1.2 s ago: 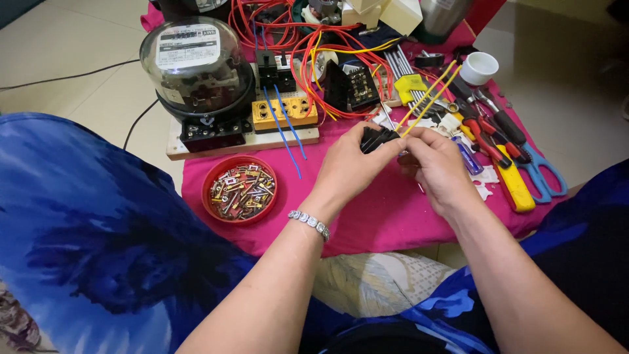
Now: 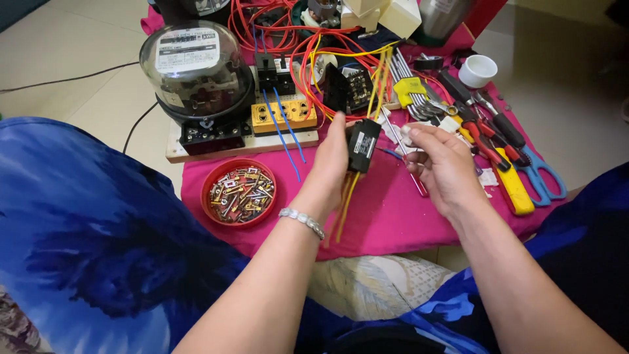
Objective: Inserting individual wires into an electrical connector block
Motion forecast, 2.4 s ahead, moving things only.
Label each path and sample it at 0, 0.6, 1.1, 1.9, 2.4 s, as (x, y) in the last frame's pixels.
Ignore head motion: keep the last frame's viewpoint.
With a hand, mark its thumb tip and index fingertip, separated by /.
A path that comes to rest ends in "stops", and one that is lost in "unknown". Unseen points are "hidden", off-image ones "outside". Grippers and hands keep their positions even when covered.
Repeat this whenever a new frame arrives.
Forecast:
black connector block with yellow wires: (363, 146) (370, 148) (375, 146) (381, 150) (379, 149)
screwdriver with clear red handle: (407, 157) (410, 160) (410, 163) (414, 169) (416, 174)
left hand: (343, 113)/(359, 131) (344, 111)/(371, 127) (375, 123)/(371, 121) (384, 134)/(374, 121) (382, 131)/(374, 121)
right hand: (411, 131)/(408, 128) (412, 131)/(411, 126) (402, 132)/(400, 123) (400, 140)/(398, 139) (400, 144)/(396, 146)

